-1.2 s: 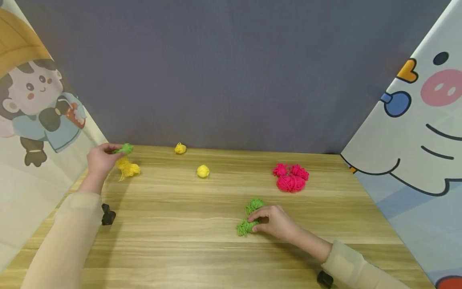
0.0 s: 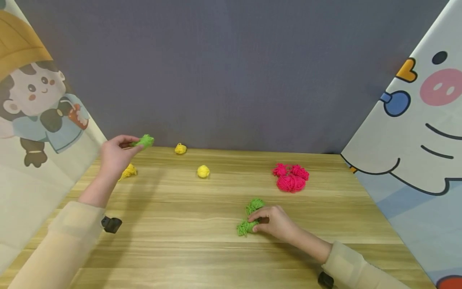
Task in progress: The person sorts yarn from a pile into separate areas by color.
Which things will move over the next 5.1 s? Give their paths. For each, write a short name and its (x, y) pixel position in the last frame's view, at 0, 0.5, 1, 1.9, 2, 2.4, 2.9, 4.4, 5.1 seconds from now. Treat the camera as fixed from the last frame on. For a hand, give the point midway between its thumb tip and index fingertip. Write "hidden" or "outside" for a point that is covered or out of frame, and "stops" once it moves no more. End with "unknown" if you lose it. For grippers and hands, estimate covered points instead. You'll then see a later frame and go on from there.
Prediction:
green yarn bundle: (146, 140) (165, 145) (183, 155) (217, 182) (220, 184) (229, 193) (236, 201) (242, 210) (241, 211)
left hand: (140, 142) (159, 147) (178, 160) (215, 187) (217, 190) (227, 198) (234, 204) (241, 213) (235, 202)

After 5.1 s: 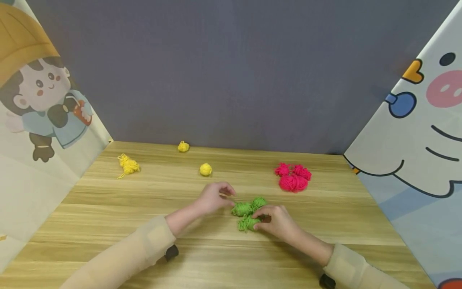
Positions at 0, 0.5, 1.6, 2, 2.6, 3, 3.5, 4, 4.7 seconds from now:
left hand: (237, 201) (224, 183) (207, 168) (206, 165) (208, 168) (209, 170) (209, 170) (206, 171) (206, 177)

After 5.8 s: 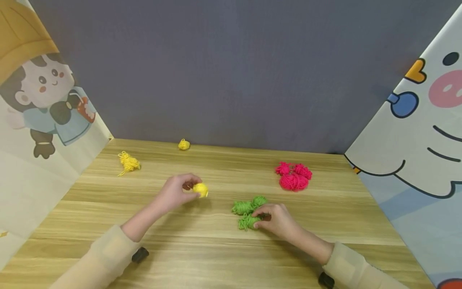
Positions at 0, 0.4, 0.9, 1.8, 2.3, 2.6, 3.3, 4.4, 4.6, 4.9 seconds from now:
round yellow yarn ball: (201, 190) (200, 199) (198, 208) (198, 211) (197, 211) (197, 211) (197, 211) (197, 210) (199, 211) (201, 212)
left hand: (202, 191) (201, 201) (201, 210) (199, 211) (193, 194) (188, 180) (179, 155) (180, 149) stops

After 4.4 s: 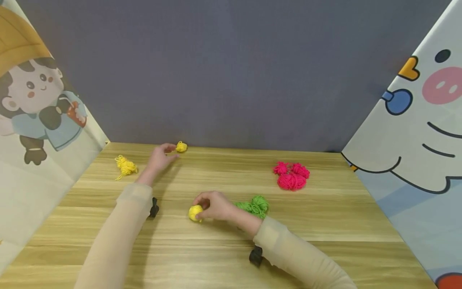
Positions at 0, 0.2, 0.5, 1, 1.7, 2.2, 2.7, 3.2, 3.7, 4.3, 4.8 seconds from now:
left hand: (177, 151) (177, 151) (177, 149) (180, 146) (185, 148) (189, 149) (186, 152) (184, 152) (181, 150) stops

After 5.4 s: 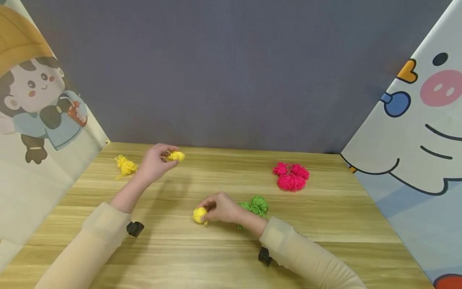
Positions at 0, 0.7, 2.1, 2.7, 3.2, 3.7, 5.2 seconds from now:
small yellow yarn ball: (177, 156) (176, 173) (181, 217) (186, 224) stops
left hand: (179, 156) (178, 174) (182, 222) (186, 228) (186, 228) (183, 219) (131, 153)
right hand: (200, 217) (200, 217) (200, 217) (200, 217) (200, 217) (202, 215) (191, 229)

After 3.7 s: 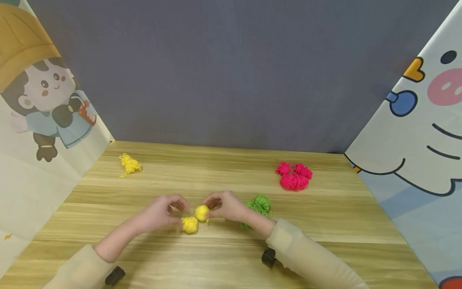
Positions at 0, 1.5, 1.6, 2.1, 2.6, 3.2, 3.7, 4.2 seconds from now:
left hand: (185, 217) (135, 152) (132, 151) (130, 155) (132, 158) (133, 162) (132, 167) (133, 168)
right hand: (205, 213) (193, 227) (192, 227) (190, 227) (189, 229) stops

